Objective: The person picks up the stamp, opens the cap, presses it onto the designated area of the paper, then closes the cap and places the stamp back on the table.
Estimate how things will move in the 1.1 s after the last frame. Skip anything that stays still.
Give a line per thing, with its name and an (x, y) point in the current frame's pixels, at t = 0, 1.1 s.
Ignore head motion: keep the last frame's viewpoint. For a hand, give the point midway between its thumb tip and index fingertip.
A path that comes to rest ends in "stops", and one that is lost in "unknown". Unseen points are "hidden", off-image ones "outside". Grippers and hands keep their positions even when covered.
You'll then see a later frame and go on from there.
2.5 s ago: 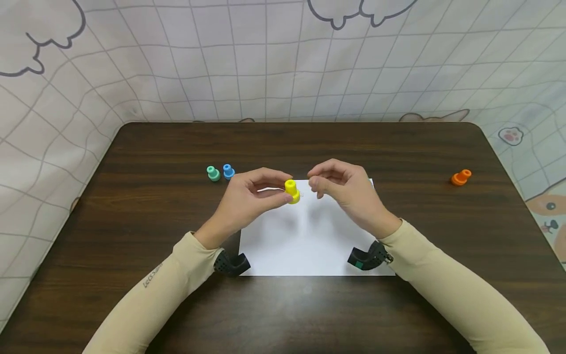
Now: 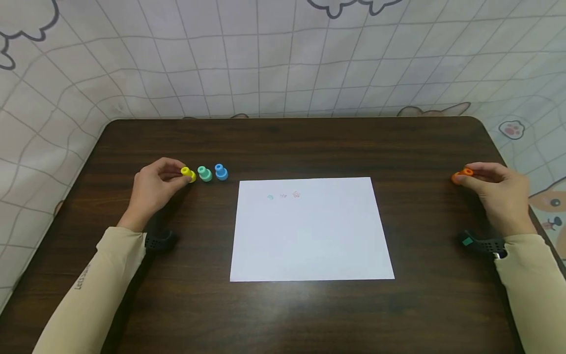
orange stamp: (463, 175) (420, 156)
left hand: (190, 174) (214, 153)
right hand: (451, 173) (413, 155)

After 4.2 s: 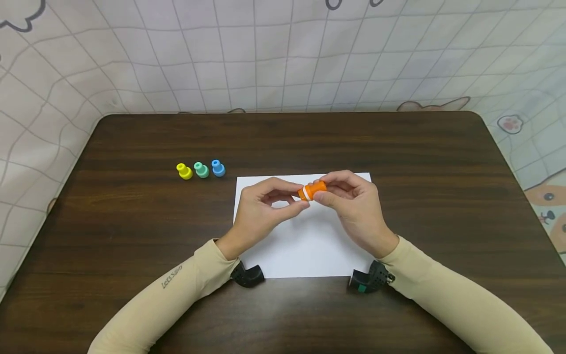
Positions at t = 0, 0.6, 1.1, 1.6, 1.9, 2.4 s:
orange stamp: (315, 189) (318, 174) (308, 180) (305, 184) stops
orange stamp cap: (302, 195) (273, 187) (259, 192) (259, 193) stops
left hand: (302, 198) (274, 191) (259, 195) (259, 196) stops
right hand: (315, 188) (315, 175) (304, 181) (302, 185) stops

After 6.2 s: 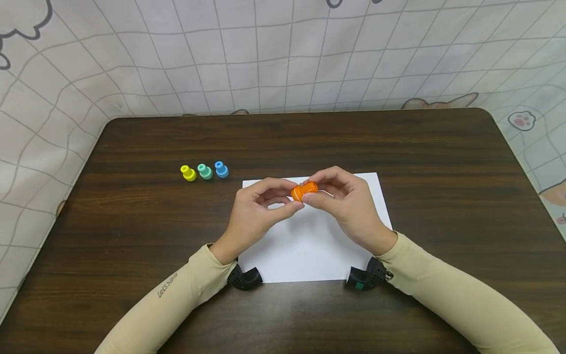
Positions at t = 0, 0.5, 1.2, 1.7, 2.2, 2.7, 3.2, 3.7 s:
orange stamp: (306, 190) (308, 190) (302, 203) (297, 199) (255, 182) (209, 179) (177, 181) (170, 176)
orange stamp cap: (296, 194) (298, 195) (302, 214) (299, 209) (259, 191) (213, 186) hidden hidden
left hand: (296, 197) (295, 195) (298, 199) (293, 195) (255, 181) (210, 179) (180, 182) (174, 176)
right hand: (305, 190) (306, 190) (300, 198) (307, 194) (329, 223) (331, 236) stops

